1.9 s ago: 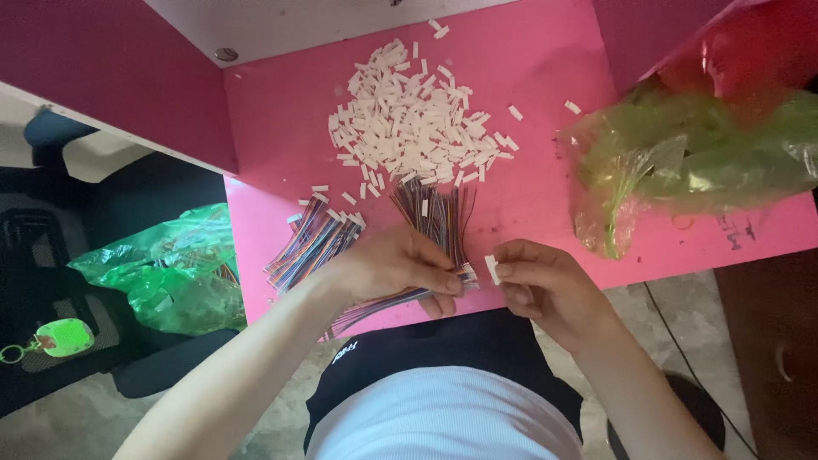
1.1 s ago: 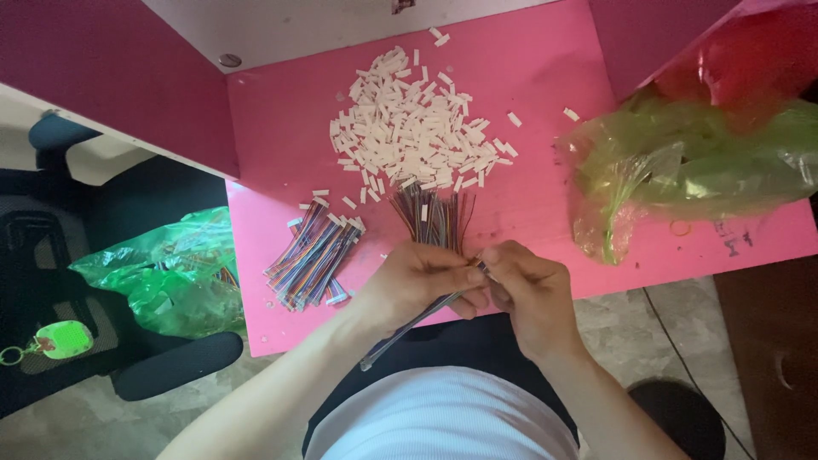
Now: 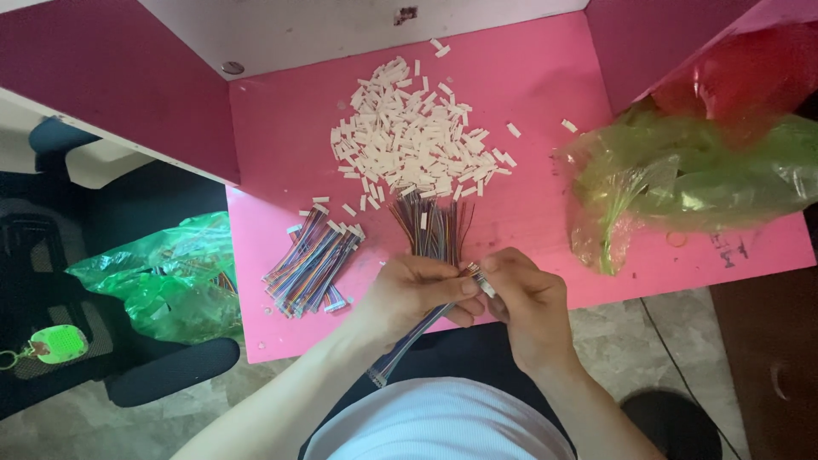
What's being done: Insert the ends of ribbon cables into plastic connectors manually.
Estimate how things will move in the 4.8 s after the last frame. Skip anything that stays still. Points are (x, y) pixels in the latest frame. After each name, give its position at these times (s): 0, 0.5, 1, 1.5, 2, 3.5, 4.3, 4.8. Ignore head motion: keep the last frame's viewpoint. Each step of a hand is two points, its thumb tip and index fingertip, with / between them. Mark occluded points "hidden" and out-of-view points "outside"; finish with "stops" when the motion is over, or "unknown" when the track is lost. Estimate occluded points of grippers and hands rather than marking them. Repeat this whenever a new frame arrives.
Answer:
right hand: (493, 268)/(482, 278) (497, 261)/(478, 277) (500, 262)/(489, 278) (498, 260)/(481, 270) (497, 270)/(489, 277) (501, 261)/(490, 282) (480, 265)/(471, 276) (483, 284)/(465, 258)

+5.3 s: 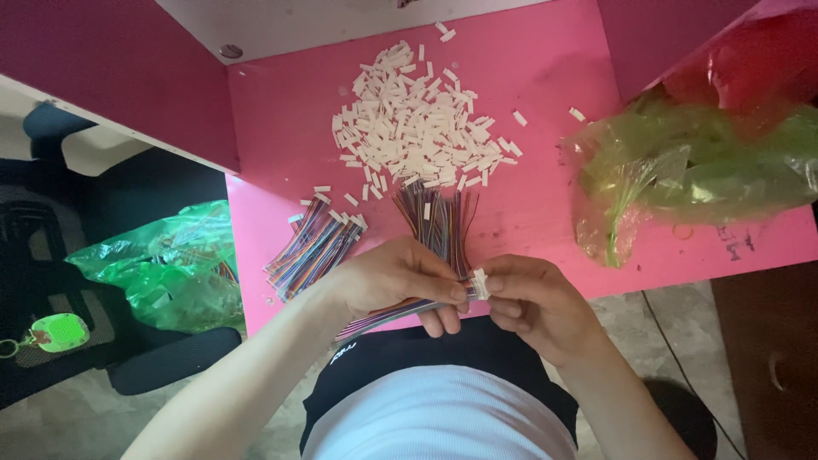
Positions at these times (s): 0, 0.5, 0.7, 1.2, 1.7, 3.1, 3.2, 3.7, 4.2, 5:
multicolored ribbon cable: (405, 308) (404, 304) (403, 303) (401, 304) (403, 303) (405, 303) (406, 303) (404, 301) (403, 300) (406, 290)
right hand: (498, 280)/(481, 275) (496, 285)/(481, 276) (498, 283)/(481, 273) (497, 290)/(482, 279) (498, 284)/(484, 274) (495, 278)/(486, 274) (495, 278)/(486, 277) (490, 282)/(483, 278) (477, 283)/(474, 277) (484, 283)/(480, 279)

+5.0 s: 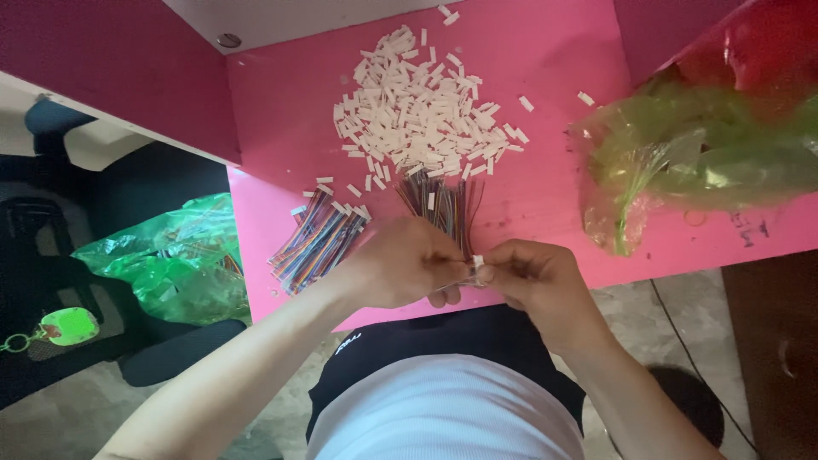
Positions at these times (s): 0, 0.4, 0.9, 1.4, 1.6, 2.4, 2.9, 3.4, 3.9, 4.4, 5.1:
multicolored ribbon cable: (406, 284) (416, 291) (412, 282) (416, 280) (416, 280) (421, 281) (412, 278) (417, 273) (413, 270) stops
white plastic connector: (478, 264) (488, 259) (480, 263) (486, 259) (485, 259) (489, 263) (483, 258) (490, 256) stops
left hand: (463, 270)/(458, 285) (476, 269)/(479, 282) (465, 278)/(457, 280) (470, 273)/(456, 286) (464, 276)/(456, 274) (467, 278)/(455, 292) (465, 275)/(449, 286) (474, 282)/(475, 262) (465, 284)/(470, 260) (471, 285)/(474, 267) (469, 284)/(478, 262)
right hand: (486, 276)/(482, 271) (497, 267)/(488, 261) (493, 267)/(487, 266) (496, 264)/(489, 262) (496, 263)/(489, 262) (502, 265)/(497, 263) (496, 266)/(494, 261) (503, 258)/(494, 254) (503, 259)/(498, 257) (506, 255)/(500, 253) (502, 254)/(494, 254)

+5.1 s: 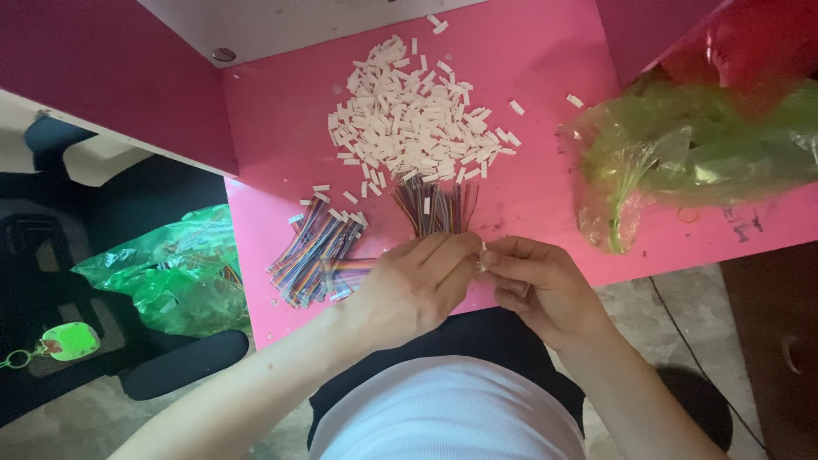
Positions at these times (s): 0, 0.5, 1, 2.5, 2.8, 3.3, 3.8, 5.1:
multicolored ribbon cable: (406, 268) (409, 275) (407, 276) (410, 255) (407, 260) (401, 273) (329, 258) (320, 258)
white plastic connector: (483, 256) (481, 260) (477, 259) (481, 251) (477, 257) (472, 261) (360, 223) (358, 220)
left hand: (462, 286)/(470, 264) (463, 268)/(456, 263) (468, 266)/(465, 266) (453, 272)/(448, 264) (455, 281)/(450, 273) (463, 278)/(452, 272) (352, 236)/(338, 213) (463, 244)/(454, 254)
right hand: (494, 255)/(487, 256) (493, 263)/(488, 262) (489, 268)/(486, 266) (493, 256)/(488, 254) (489, 262)/(487, 260) (483, 266)/(480, 263) (448, 285)/(472, 278) (490, 270)/(471, 288)

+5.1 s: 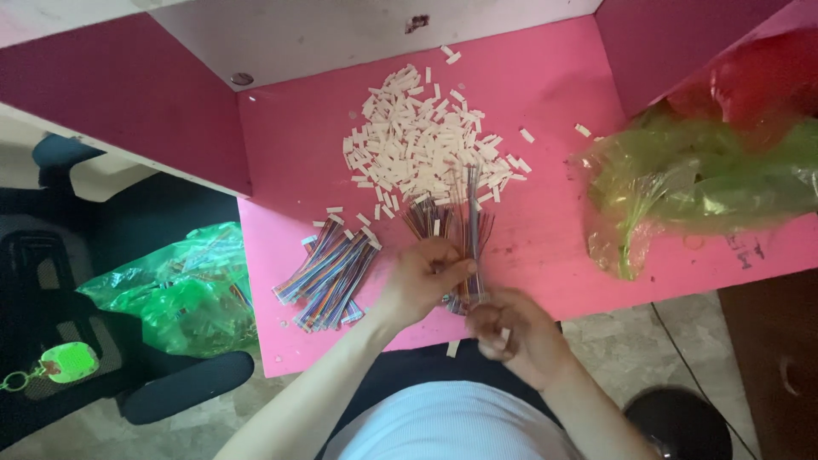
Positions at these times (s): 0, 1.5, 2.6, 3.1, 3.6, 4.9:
multicolored ribbon cable: (473, 236) (438, 291) (444, 325) (417, 315) (417, 332) (410, 322)
white plastic connector: (504, 336) hidden hidden (491, 275) (480, 294) (489, 306)
left hand: (474, 265)/(464, 274) (447, 235)/(463, 234) (485, 277)/(496, 289) (462, 273)/(473, 282) (468, 303)/(482, 310) (471, 314)/(469, 326)
right hand: (500, 291)/(481, 309) (474, 324)/(452, 316) (505, 254)/(489, 257) (503, 289)/(485, 246) (506, 289)/(482, 291) (507, 306)/(490, 296)

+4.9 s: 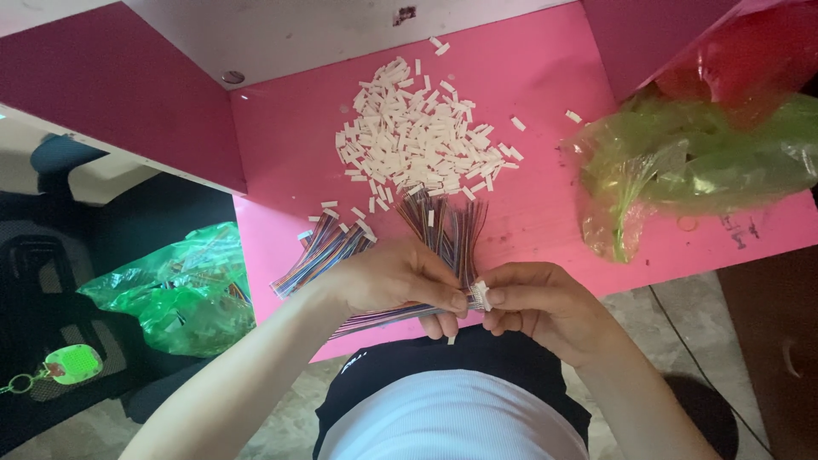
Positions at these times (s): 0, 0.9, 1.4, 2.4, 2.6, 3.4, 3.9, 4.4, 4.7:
multicolored ribbon cable: (403, 312) (403, 311) (403, 310) (408, 293) (407, 291) (388, 296) (343, 265) (345, 293) hidden
white plastic connector: (482, 294) (480, 291) (479, 283) (477, 272) (473, 271) (458, 282) (374, 220) (378, 253) hidden
left hand: (463, 302)/(462, 314) (466, 301)/(460, 314) (468, 299)/(461, 308) (462, 282)/(456, 292) (455, 284)/(446, 290) (440, 293)/(443, 303) (363, 236)/(367, 231) (410, 294)/(412, 283) (425, 214)/(422, 207)
right hand: (500, 294)/(483, 285) (501, 289)/(485, 282) (491, 290)/(484, 286) (487, 278)/(478, 269) (486, 278)/(477, 267) (464, 289)/(458, 282) (474, 246)/(465, 236) (473, 199)/(501, 165) (462, 179)/(494, 146)

